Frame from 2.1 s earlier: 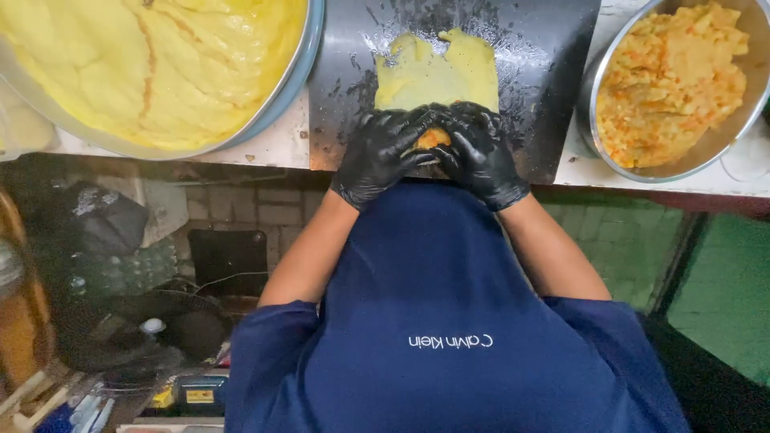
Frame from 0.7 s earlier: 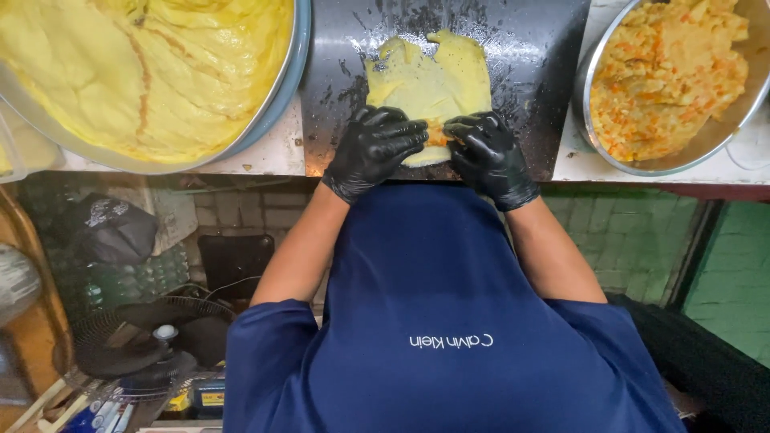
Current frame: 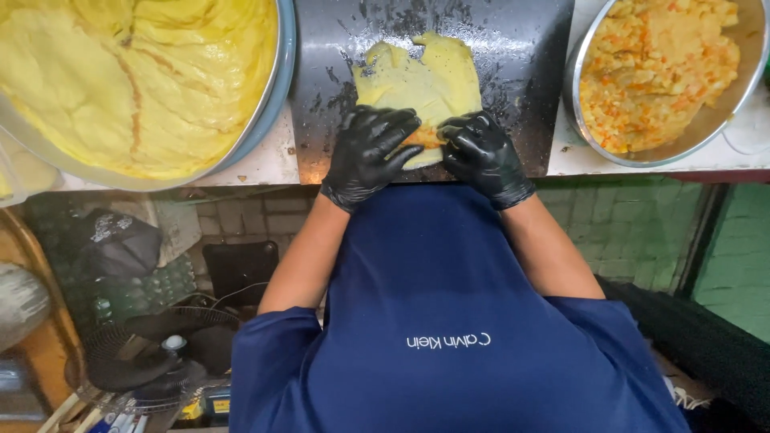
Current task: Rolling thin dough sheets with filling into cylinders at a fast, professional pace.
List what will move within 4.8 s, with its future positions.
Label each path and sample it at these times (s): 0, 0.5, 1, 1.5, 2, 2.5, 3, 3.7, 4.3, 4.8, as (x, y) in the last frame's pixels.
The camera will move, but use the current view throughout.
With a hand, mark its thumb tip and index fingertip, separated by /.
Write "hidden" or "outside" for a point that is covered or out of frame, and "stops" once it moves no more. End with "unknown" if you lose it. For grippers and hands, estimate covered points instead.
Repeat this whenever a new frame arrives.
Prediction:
thin yellow dough sheet: (419, 94) (419, 94) (419, 94) (419, 94) (419, 94) (419, 94) (412, 99) (415, 96) (413, 81) (410, 77)
left hand: (423, 146)/(419, 126) (401, 147)/(400, 127) (386, 141)/(384, 122) (404, 148)/(391, 125) (391, 135)/(395, 115) (405, 149)/(406, 129) (398, 160)/(396, 159) (408, 165)/(401, 154) (406, 115)/(405, 114) (417, 129)/(406, 113)
right hand: (438, 153)/(442, 132) (636, 127)/(630, 110) (675, 103)/(661, 99) (622, 109)/(622, 94) (617, 100)/(648, 83) (436, 125)/(452, 97) (461, 142)/(453, 126) (427, 169)/(434, 152) (429, 112)/(432, 107) (417, 135)/(417, 100)

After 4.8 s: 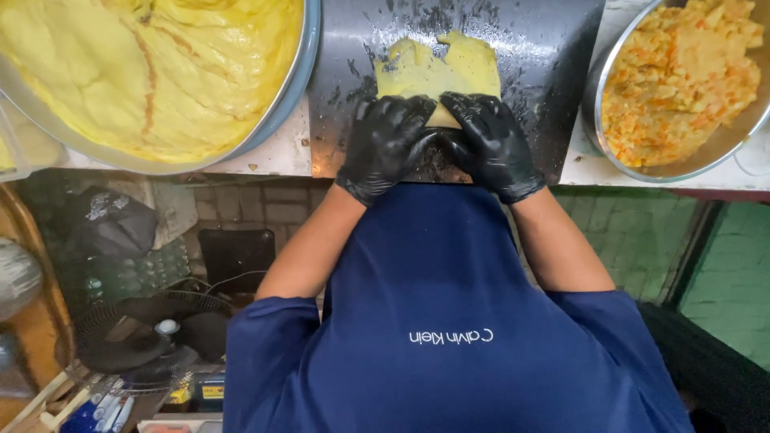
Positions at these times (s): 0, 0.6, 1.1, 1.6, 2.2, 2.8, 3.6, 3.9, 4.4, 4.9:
thin yellow dough sheet: (438, 78) (441, 90) (438, 91) (441, 92) (442, 90) (443, 86) (445, 67) (445, 54) (447, 39) (441, 46)
left hand: (439, 131)/(430, 114) (432, 146)/(433, 107) (388, 136)/(388, 129) (422, 136)/(422, 140) (420, 124)/(430, 114) (426, 118)/(423, 94) (433, 77)/(432, 47) (431, 40)/(425, 13) (424, 29)/(432, 8) (429, 57)/(431, 17)
right hand: (438, 136)/(443, 102) (456, 152)/(478, 98) (470, 145)/(488, 137) (458, 161)/(457, 138) (446, 135)/(453, 111) (448, 133)/(470, 98) (454, 91)/(462, 71) (475, 36)/(479, 16) (443, 55)/(447, 36) (446, 68)/(449, 21)

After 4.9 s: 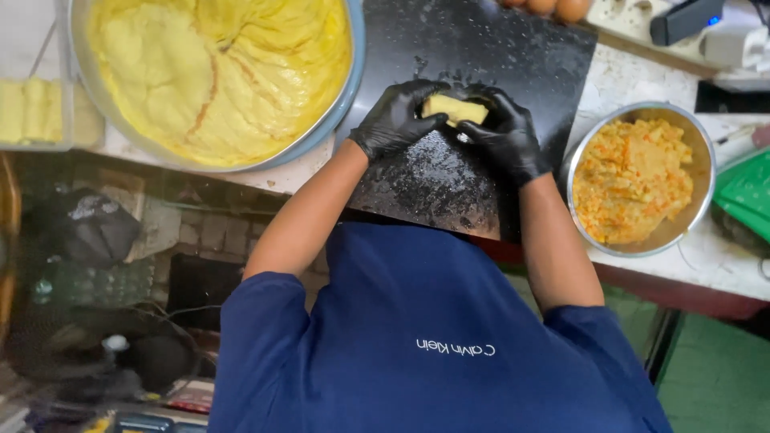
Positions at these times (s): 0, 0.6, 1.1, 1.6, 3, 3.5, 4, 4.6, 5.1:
thin yellow dough sheet: (455, 109) (379, 170) outside outside outside outside outside outside hidden
thin yellow dough sheet: hidden hidden hidden hidden (156, 78) (137, 88) (104, 44) (173, 91) (385, 142)
left hand: (444, 117)/(449, 89) (362, 191)/(355, 164) outside outside (122, 15)/(120, 15) (71, 19)/(74, 35) (50, 79)/(63, 75) (129, 79)/(150, 95) (356, 141)/(364, 133)
right hand: (457, 126)/(464, 92) (390, 189)/(388, 146) outside outside (135, 44)/(130, 24) (122, 42)/(90, 1) (123, 63)/(108, 41) (190, 106)/(171, 87) (427, 146)/(424, 118)

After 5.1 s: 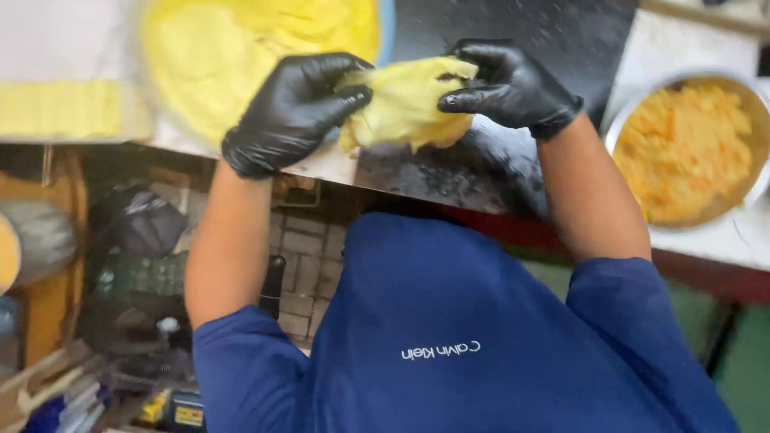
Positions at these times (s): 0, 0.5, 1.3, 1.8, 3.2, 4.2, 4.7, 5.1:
thin yellow dough sheet: (403, 103) (486, 155) (467, 131) stops
portion of orange vegetable filling: hidden hidden hidden hidden (644, 154) (463, 157) (457, 158) (467, 159)
left hand: (373, 94)/(380, 85) (459, 132)/(469, 123) (441, 155)/(453, 143) (470, 157)/(471, 149) (457, 155)/(467, 122) (456, 159)/(459, 146) (450, 171)/(452, 155) (454, 189)/(460, 167)
right hand: (445, 105)/(442, 76) (513, 134)/(520, 132) (502, 153)/(520, 134) (662, 170)/(686, 143) (627, 163)/(645, 134) (450, 172)/(464, 145) (455, 166)/(461, 149) (456, 172)/(467, 157)

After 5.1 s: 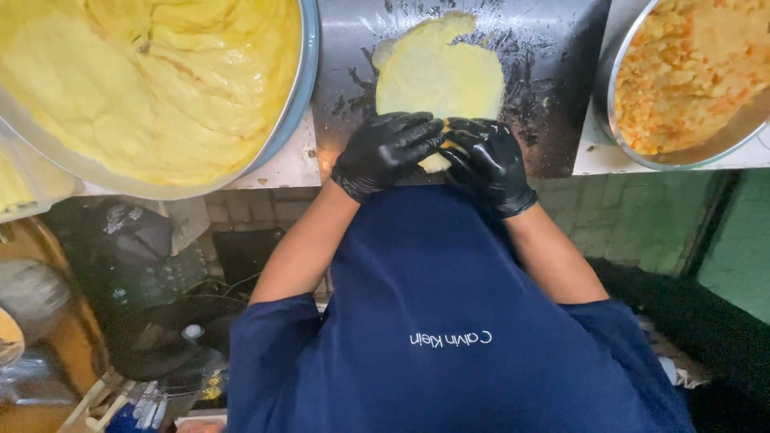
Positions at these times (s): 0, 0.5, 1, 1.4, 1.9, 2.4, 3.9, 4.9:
left hand: (436, 172)/(439, 142) (441, 158)/(444, 124) (445, 152)/(450, 120) (441, 159)/(444, 135) (445, 151)/(450, 135) (451, 147)/(457, 135) (413, 143)/(409, 131) (417, 110)/(416, 97)
right hand: (434, 156)/(445, 137) (439, 165)/(449, 130) (450, 157)/(461, 136) (456, 149)/(465, 138) (461, 150)/(476, 134) (472, 139)/(479, 129) (456, 154)/(458, 142) (446, 122)/(452, 96)

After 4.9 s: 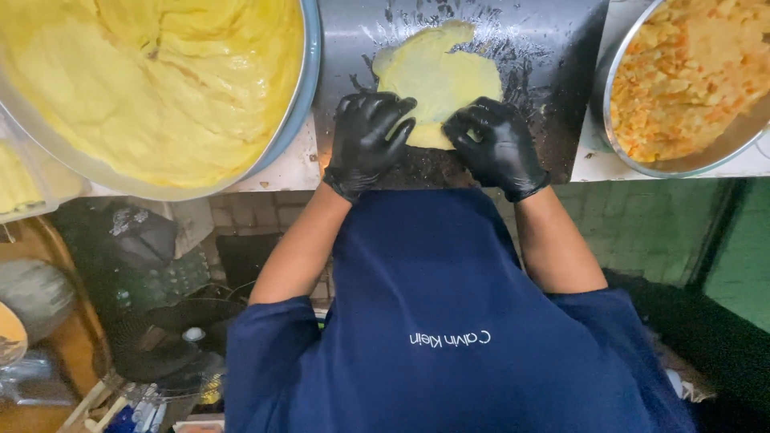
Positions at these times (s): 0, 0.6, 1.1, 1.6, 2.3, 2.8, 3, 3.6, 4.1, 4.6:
thin yellow dough sheet: (438, 87) (434, 86) (435, 89) (436, 87) (433, 76) (435, 71) (434, 69) (438, 67) (440, 57) (440, 51)
left hand: (414, 118)/(412, 105) (422, 148)/(420, 124) (389, 134)/(377, 137) (412, 143)/(415, 144) (427, 94)/(405, 55) (428, 104)/(417, 91) (426, 108)/(422, 97) (428, 96)/(423, 76) (432, 86)/(427, 38) (428, 69)/(427, 33)
right hand: (442, 130)/(448, 104) (444, 152)/(447, 134) (463, 166)/(470, 144) (455, 164)/(454, 137) (452, 84)/(460, 62) (446, 128)/(472, 103) (437, 119)/(455, 97) (444, 99)/(465, 81) (464, 61)/(460, 48) (441, 95)/(452, 60)

